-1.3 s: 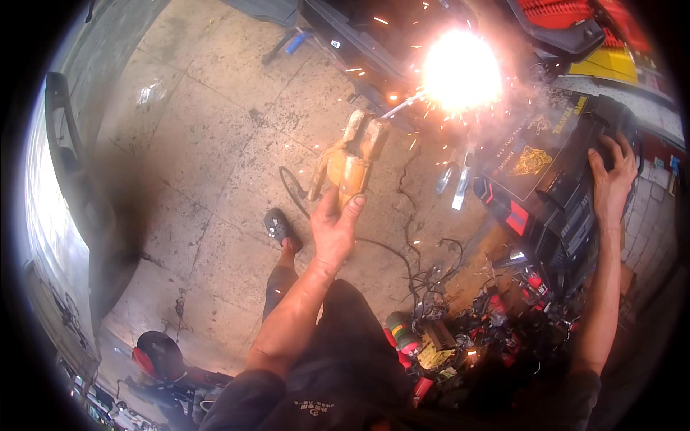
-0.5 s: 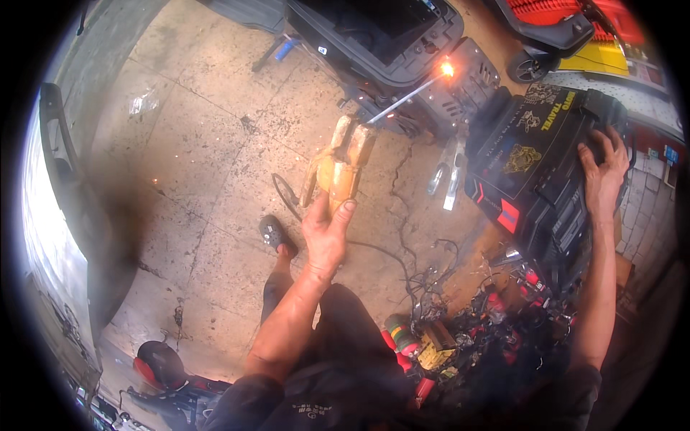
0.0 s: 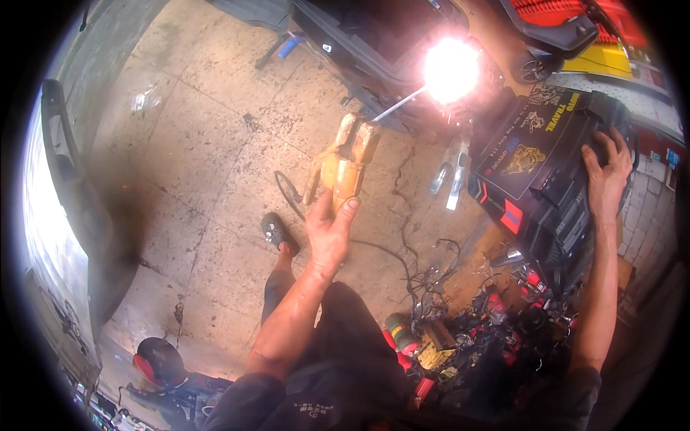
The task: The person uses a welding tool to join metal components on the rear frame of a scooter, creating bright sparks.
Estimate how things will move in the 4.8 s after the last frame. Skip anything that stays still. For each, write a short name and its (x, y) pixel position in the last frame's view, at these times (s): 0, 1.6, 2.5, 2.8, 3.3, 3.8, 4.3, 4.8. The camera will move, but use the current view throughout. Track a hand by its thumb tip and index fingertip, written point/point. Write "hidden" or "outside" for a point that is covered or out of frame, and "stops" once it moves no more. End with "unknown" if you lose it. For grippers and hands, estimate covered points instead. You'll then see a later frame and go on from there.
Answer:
yellow welding electrode holder with rod: (345, 169) outside (638, 334) (662, 311) hidden (646, 328) (669, 260) (637, 150)
left hand: (355, 198)/(341, 181) outside (622, 349)/(627, 322) (653, 334)/(655, 300) unknown

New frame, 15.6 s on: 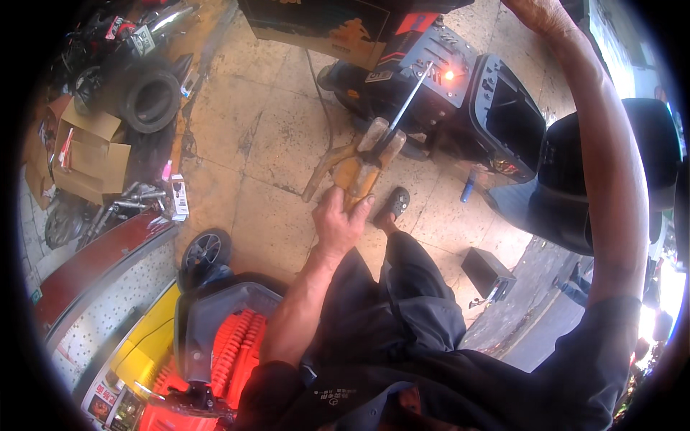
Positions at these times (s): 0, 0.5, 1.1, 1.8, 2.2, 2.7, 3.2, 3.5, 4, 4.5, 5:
yellow welding electrode holder with rod: (359, 172) (358, 172) (360, 172) (358, 172) (363, 172) (362, 171) (373, 167) (368, 168) (361, 171) (363, 169) (368, 168)
left hand: (371, 196)/(353, 191) (371, 194)/(354, 183) (372, 196)/(354, 193) (368, 196)/(350, 180) (373, 196)/(356, 185) (373, 195)/(356, 188) (380, 193)/(361, 178) (377, 194)/(361, 180) (371, 197)/(354, 178) (374, 194)/(357, 184) (379, 190)/(360, 186)

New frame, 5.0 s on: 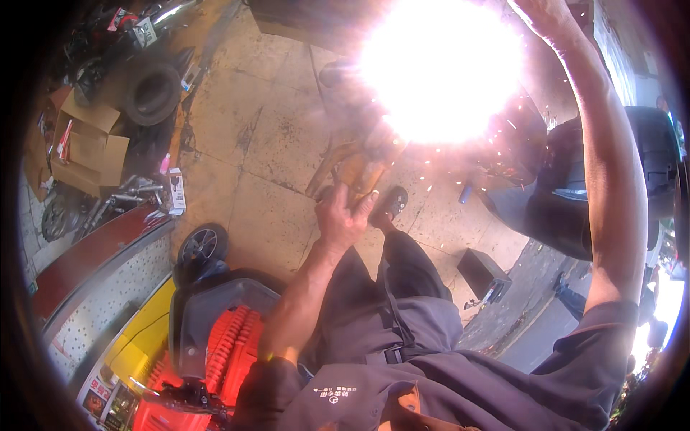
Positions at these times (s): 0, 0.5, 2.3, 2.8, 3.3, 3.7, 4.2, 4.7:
yellow welding electrode holder with rod: (364, 169) (382, 176) (389, 168) (392, 166) (395, 167) (392, 168) (401, 167) (391, 171)
left hand: (375, 192)/(356, 187) (389, 199)/(373, 180) (395, 191)/(379, 175) (400, 188)/(380, 175) (401, 191)/(383, 181) (398, 194)/(381, 184) (403, 190)/(383, 183) (394, 196)/(376, 186)

